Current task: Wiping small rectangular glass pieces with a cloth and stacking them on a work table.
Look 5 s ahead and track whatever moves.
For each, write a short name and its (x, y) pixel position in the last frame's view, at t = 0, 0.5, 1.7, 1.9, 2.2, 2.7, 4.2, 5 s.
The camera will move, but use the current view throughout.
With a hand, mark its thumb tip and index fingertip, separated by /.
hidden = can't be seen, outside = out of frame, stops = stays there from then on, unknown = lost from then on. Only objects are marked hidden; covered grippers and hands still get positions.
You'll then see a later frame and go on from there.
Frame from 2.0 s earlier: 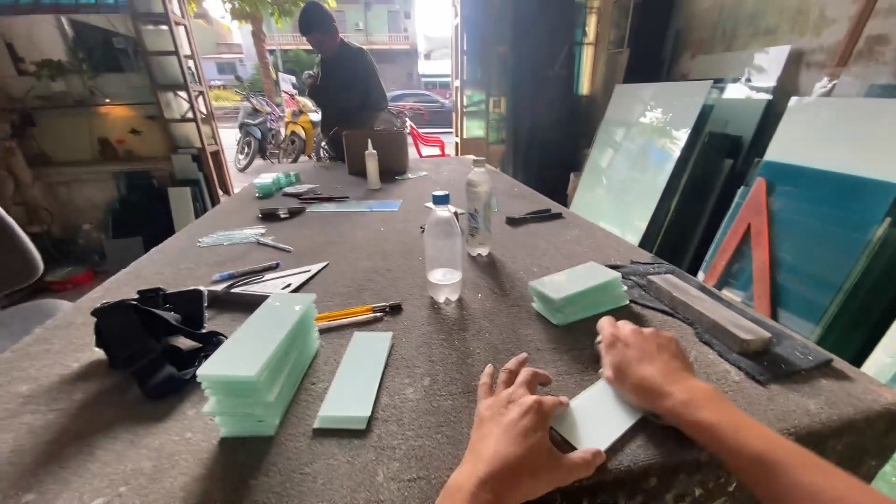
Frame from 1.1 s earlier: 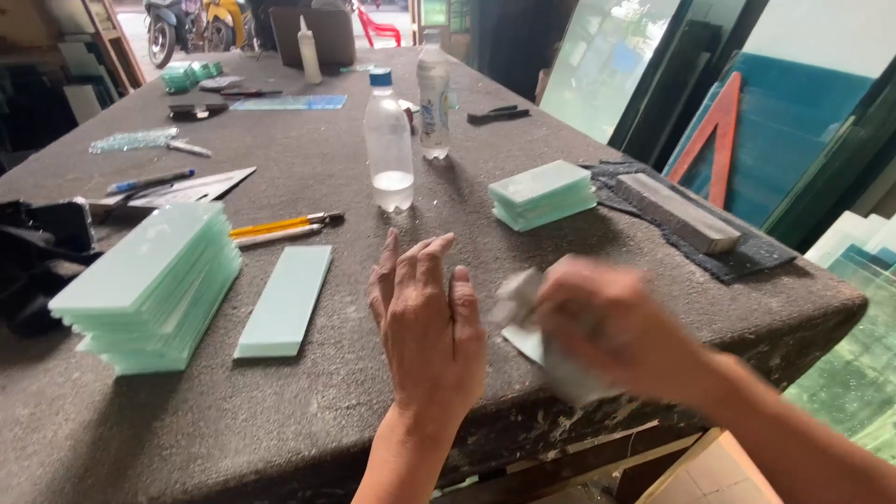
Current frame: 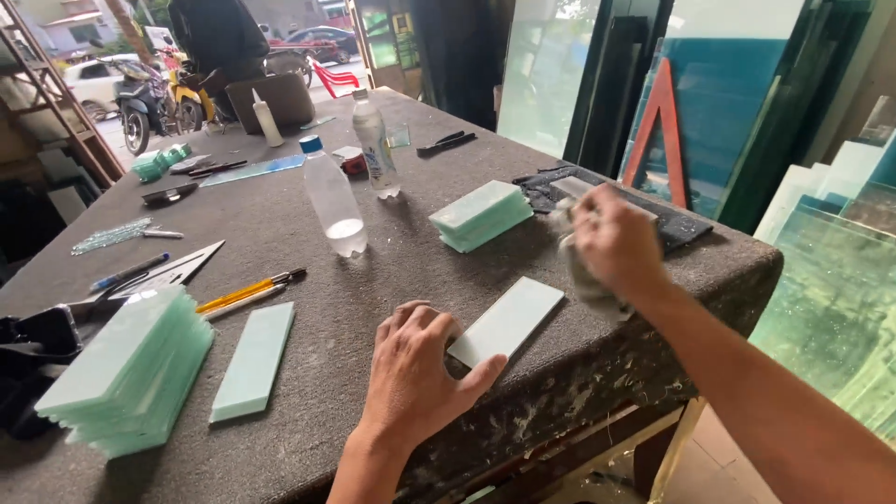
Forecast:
crumpled grey-green cloth: (578, 259) (517, 263) (466, 311) (500, 311) (569, 275) (531, 290) (485, 320) (530, 273)
small pale green glass rectangle: (507, 323) (504, 324) (495, 332) (489, 333) (522, 312) (493, 266) (429, 267) (229, 296)
left hand: (501, 363)/(460, 340) (497, 364)/(446, 341) (482, 332)/(476, 326) (487, 342)/(476, 333) (483, 335)/(490, 323) (484, 292)/(472, 284) (450, 298)/(451, 287) (273, 312)/(251, 298)
right hand: (580, 212)/(578, 217) (517, 261)/(525, 266) (482, 331)/(460, 290) (502, 328)/(484, 301) (568, 284)/(552, 252) (507, 271)/(500, 252) (458, 308)/(452, 277) (510, 271)/(513, 265)

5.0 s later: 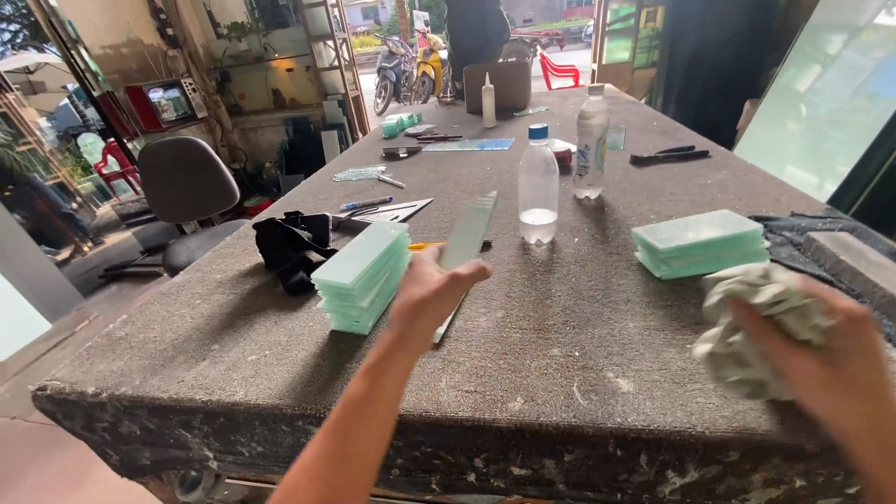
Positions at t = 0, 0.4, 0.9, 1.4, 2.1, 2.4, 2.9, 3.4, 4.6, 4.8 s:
crumpled grey-green cloth: (756, 325) (790, 335) (764, 324) (736, 336) (740, 340) (748, 334) (746, 321) (594, 313) (633, 298) (583, 315)
small pale green glass rectangle: (466, 241) (447, 277) (456, 280) (439, 293) stops
small pale green glass rectangle: (697, 228) (697, 228) (697, 228) (697, 228) (704, 222) (699, 219) (637, 302) (664, 316) (618, 327) (637, 320)
left hand: (489, 266)/(465, 249) (459, 296)/(423, 268) (480, 299)/(442, 248) (687, 256)/(663, 233) (676, 254)/(670, 206) (664, 255)/(674, 202) (596, 339)/(575, 264) (610, 354)/(588, 270) (571, 326)/(550, 256) (537, 311)/(538, 259)
right hand: (729, 314)/(733, 308) (765, 330)/(775, 330) (751, 335)/(758, 306) (739, 345)/(742, 330) (751, 350)/(754, 328) (755, 348)/(754, 321) (745, 341)/(775, 288) (597, 314)/(600, 309) (619, 311)/(622, 305) (588, 327)/(592, 316)

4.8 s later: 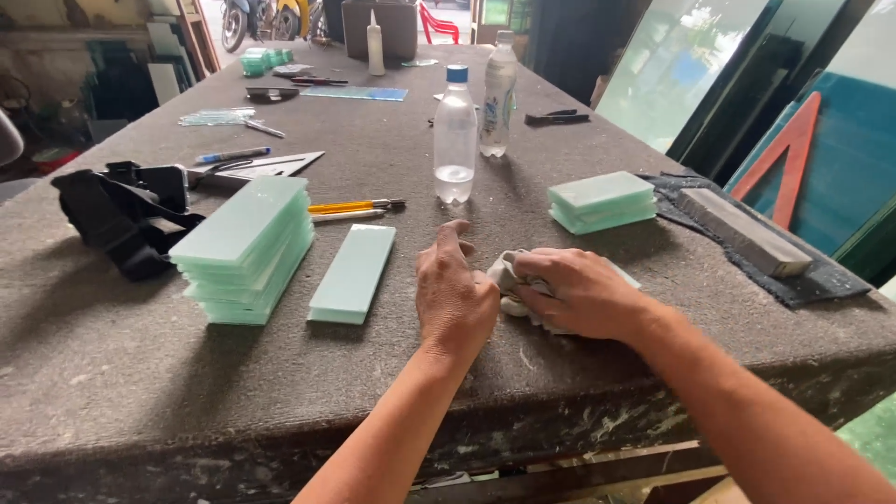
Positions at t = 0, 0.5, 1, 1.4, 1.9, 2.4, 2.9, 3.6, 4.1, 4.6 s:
crumpled grey-green cloth: (515, 283) (531, 305) (563, 284) (547, 286) (529, 281) (537, 284) (569, 277) (585, 276) (584, 275) (632, 303)
small pale green glass rectangle: (581, 286) (591, 285) (543, 301) (576, 291) (576, 287) (580, 287) (559, 302) (562, 302) (561, 304) (572, 300)
left hand: (469, 282)/(467, 225) (498, 253)/(495, 216) (487, 239)/(486, 215) (495, 284)/(501, 252) (511, 303)/(522, 268) (510, 291)/(521, 264) (512, 283)/(516, 241) (518, 290)/(516, 231) (509, 297)/(513, 277) (517, 286)/(514, 241)
right hand: (522, 295)/(522, 283) (519, 336)/(507, 314) (578, 271)/(566, 278) (553, 302)/(533, 273) (560, 315)/(542, 299) (569, 307)/(544, 301) (580, 313)/(558, 307) (596, 300)/(576, 294) (595, 305)/(568, 297) (643, 305)/(609, 297)

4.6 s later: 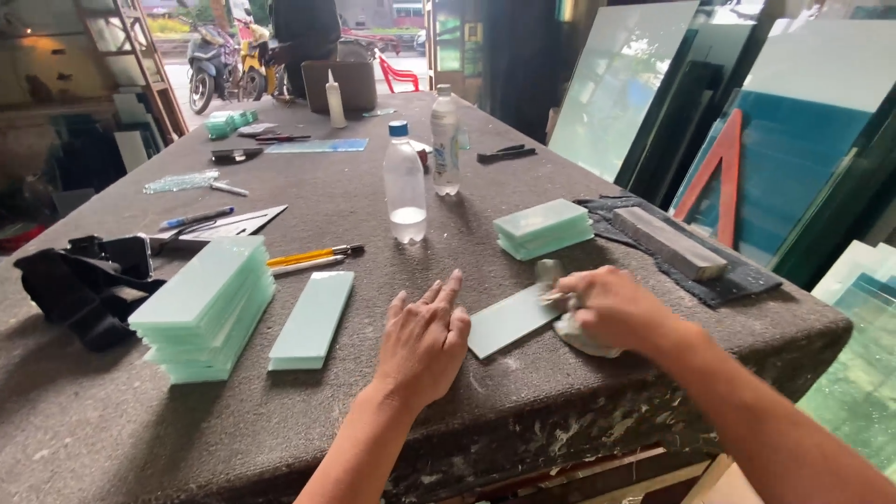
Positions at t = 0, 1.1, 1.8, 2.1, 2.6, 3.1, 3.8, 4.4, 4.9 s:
crumpled grey-green cloth: (574, 315) (612, 301) (551, 314) (600, 290) (490, 340) (505, 289) (467, 292) (551, 269) (527, 275)
small pale green glass rectangle: (514, 319) (526, 309) (532, 328) (543, 325) (521, 332) (508, 342) (517, 339) stops
left hand: (464, 312)/(460, 271) (498, 338)/(485, 301) (512, 344)/(496, 346) (511, 358)/(494, 349) (510, 403)/(490, 372) (506, 408)/(495, 368) (506, 405)/(490, 374) (514, 424)/(491, 379) (506, 415)/(484, 364)
right hand: (583, 316)/(555, 312) (605, 317)/(608, 305) (583, 336)/(546, 307) (605, 311)/(594, 281) (502, 352)/(490, 344) (505, 296)/(516, 297) (455, 294)/(470, 294) (547, 261)/(565, 258) (523, 281)/(532, 286)

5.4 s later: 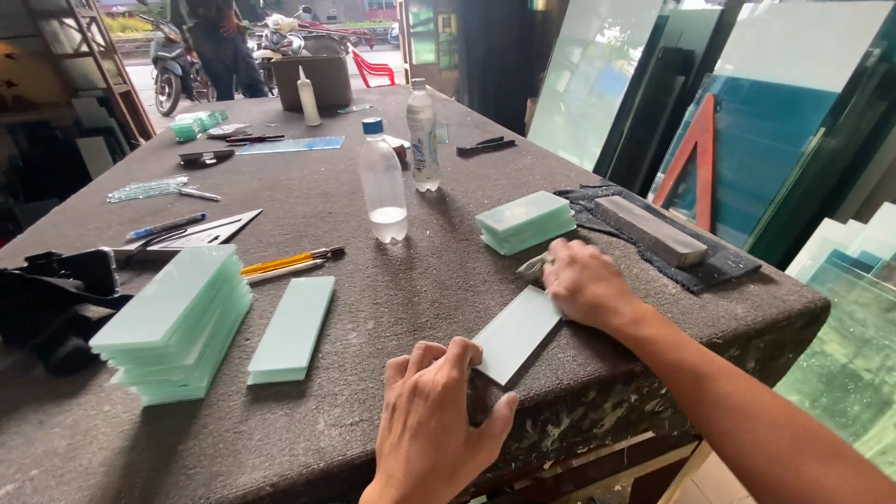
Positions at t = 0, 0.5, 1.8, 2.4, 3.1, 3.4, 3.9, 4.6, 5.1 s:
crumpled grey-green cloth: (538, 269) (564, 280) (529, 266) (557, 297) (549, 311) (580, 292) (578, 296) (558, 308) (563, 341)
small pale green glass rectangle: (517, 335) (525, 326) (528, 317) (518, 309) (505, 306) (472, 289) (286, 305) (310, 308) (292, 326)
left hand: (513, 399)/(476, 368) (533, 360)/(472, 328) (513, 341)/(495, 345) (493, 322)/(487, 286) (492, 328)/(479, 299) (444, 301)/(439, 296) (256, 317)/(240, 310) (328, 322)/(283, 297) (502, 251)/(473, 215)
right hand: (550, 262)/(555, 265) (558, 271)/(563, 272) (553, 245)/(546, 268) (561, 276)/(551, 285) (534, 310)/(528, 296) (570, 276)/(579, 278) (562, 275)/(571, 284) (559, 304)/(553, 276) (565, 364)/(536, 315)

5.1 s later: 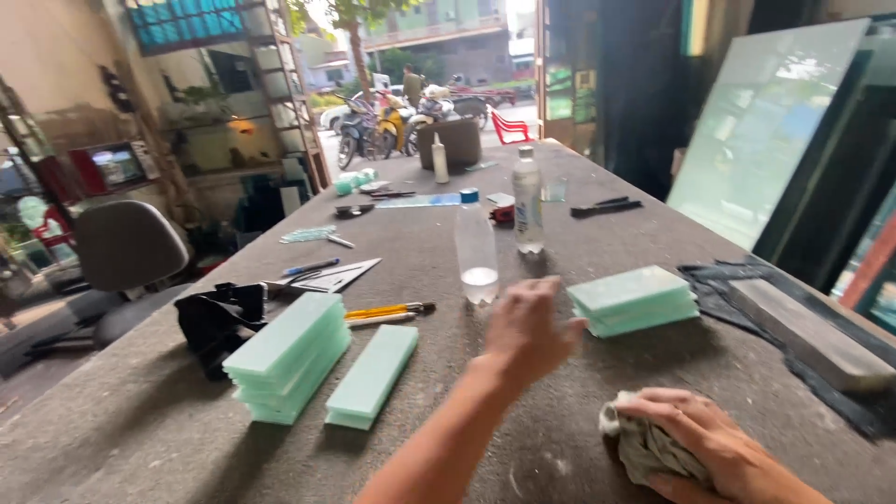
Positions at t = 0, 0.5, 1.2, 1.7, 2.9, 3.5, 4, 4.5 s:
crumpled grey-green cloth: (647, 442) (664, 419) (682, 401) (657, 386) (560, 362) (610, 385) (632, 349) (615, 354)
small pale green glass rectangle: (629, 290) (635, 285) (587, 376) (569, 399) (569, 396) (592, 388) stops
left hand: (581, 324)/(555, 281) (613, 310)/(600, 272) (571, 403)/(557, 321) (559, 496)/(526, 412) (463, 431)/(470, 398) (522, 431)/(520, 377) (569, 448)/(550, 402) (580, 456)/(565, 384)
right hand: (646, 471)/(617, 403) (659, 435)/(653, 385) (675, 422)/(697, 374) (656, 401)/(660, 356) (546, 372)/(567, 373) (605, 381)/(616, 380) (613, 351)/(641, 354) (602, 363)/(615, 353)

